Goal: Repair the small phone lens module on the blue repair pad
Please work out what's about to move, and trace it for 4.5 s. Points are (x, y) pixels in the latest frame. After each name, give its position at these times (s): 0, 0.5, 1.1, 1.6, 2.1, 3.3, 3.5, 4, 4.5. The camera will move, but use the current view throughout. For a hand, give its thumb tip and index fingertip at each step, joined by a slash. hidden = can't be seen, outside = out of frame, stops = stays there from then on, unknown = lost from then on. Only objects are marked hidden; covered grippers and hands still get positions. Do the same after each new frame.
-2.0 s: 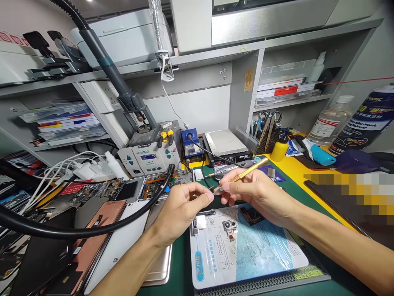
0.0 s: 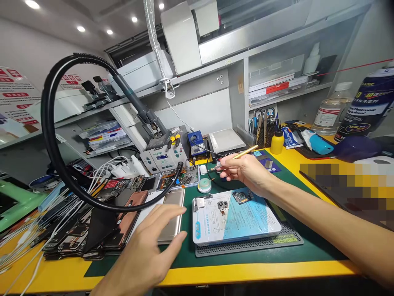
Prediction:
gold-handled craft knife: (236, 157) (236, 157) (239, 155) (242, 154) (241, 155) (254, 142) (253, 142) stops
small dark square camera module: (199, 203) (199, 203) (200, 200) (194, 191) (199, 199) hidden hidden hidden hidden
left hand: (180, 234)/(187, 215) (192, 215)/(199, 205) (201, 208)/(206, 194) (192, 190)/(194, 183) (199, 204)/(204, 188) (240, 195)/(237, 193) (238, 198)/(234, 192) (238, 197)/(237, 196) (239, 188)/(235, 190)
right hand: (220, 163)/(221, 163) (223, 163)/(222, 162) (223, 162)/(222, 162) (225, 160)/(224, 160) (224, 161)/(225, 161) (235, 150)/(235, 149) stops

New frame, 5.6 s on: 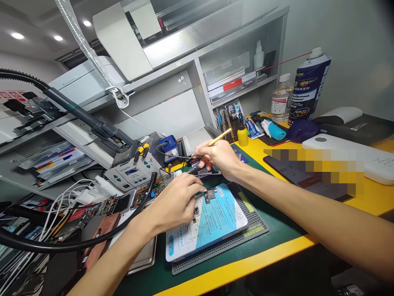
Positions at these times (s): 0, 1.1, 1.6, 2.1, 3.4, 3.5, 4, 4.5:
gold-handled craft knife: (212, 142) (203, 152) (202, 151) (201, 152) (213, 188) (213, 190) (215, 194) (216, 199)
left hand: (192, 196)/(206, 193) (167, 219)/(171, 197) (168, 219)/(170, 194) (190, 218)/(192, 204) (183, 216)/(188, 203) (184, 216)/(188, 201) stops
right hand: (197, 154)/(197, 153) (193, 168)/(192, 167) (191, 164)/(192, 165) (190, 160)/(191, 162) (197, 205)/(204, 207) (198, 203)/(204, 206) (197, 203)/(205, 209) (196, 208)/(200, 213)

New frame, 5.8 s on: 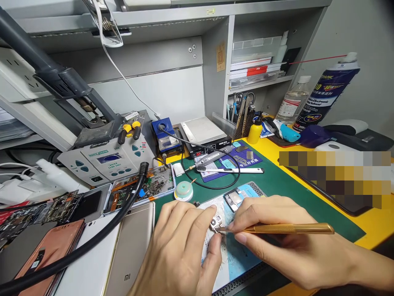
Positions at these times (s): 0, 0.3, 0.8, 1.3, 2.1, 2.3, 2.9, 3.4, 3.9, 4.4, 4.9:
gold-handled craft knife: (276, 229) (277, 233) (270, 210) (269, 214) (272, 202) (271, 201) (273, 203) (273, 200) (270, 202) stops
silver dual-lens camera module: (215, 223) (214, 222) (214, 222) (216, 222) (216, 216) (216, 216) (213, 215) (215, 215) (218, 219) stops
left hand: (211, 233)/(221, 213) (210, 233)/(217, 211) (211, 234)/(218, 213) (211, 234)/(219, 215) (206, 227)/(214, 212) (205, 230)/(213, 214) (202, 226)/(210, 212) (203, 228)/(212, 214) (204, 232)/(215, 216) (205, 231)/(213, 213) (208, 234)/(216, 216)
right hand: (243, 240)/(232, 238) (245, 243)/(232, 241) (238, 221)/(239, 229) (238, 224)/(235, 229) (246, 215)/(241, 216) (247, 214)/(239, 213) (250, 215)/(241, 215) (251, 209)/(243, 210) (247, 212)/(237, 213) (246, 215)/(234, 212) (249, 220)/(235, 217)

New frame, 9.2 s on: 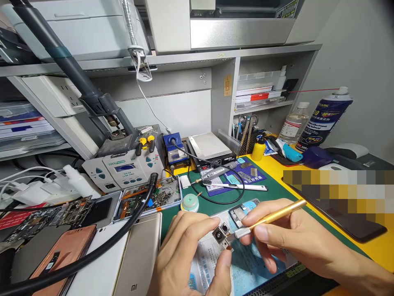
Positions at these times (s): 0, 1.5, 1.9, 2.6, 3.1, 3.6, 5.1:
gold-handled craft knife: (270, 218) (270, 215) (271, 213) (269, 218) (269, 216) (269, 215) (301, 202)
silver dual-lens camera module: (222, 233) (223, 229) (224, 227) (221, 231) (219, 228) (217, 228) (202, 229)
left hand: (214, 244)/(221, 225) (199, 242)/(207, 221) (184, 223)/(191, 209) (218, 245)/(221, 236) (215, 241)/(220, 232) (211, 239)/(216, 230) (206, 245)/(214, 224)
right hand: (253, 229)/(243, 227) (255, 226)/(245, 221) (257, 223)/(245, 218) (253, 230)/(242, 224) (252, 228)/(240, 220) (252, 226)/(240, 219) (271, 215)/(258, 212)

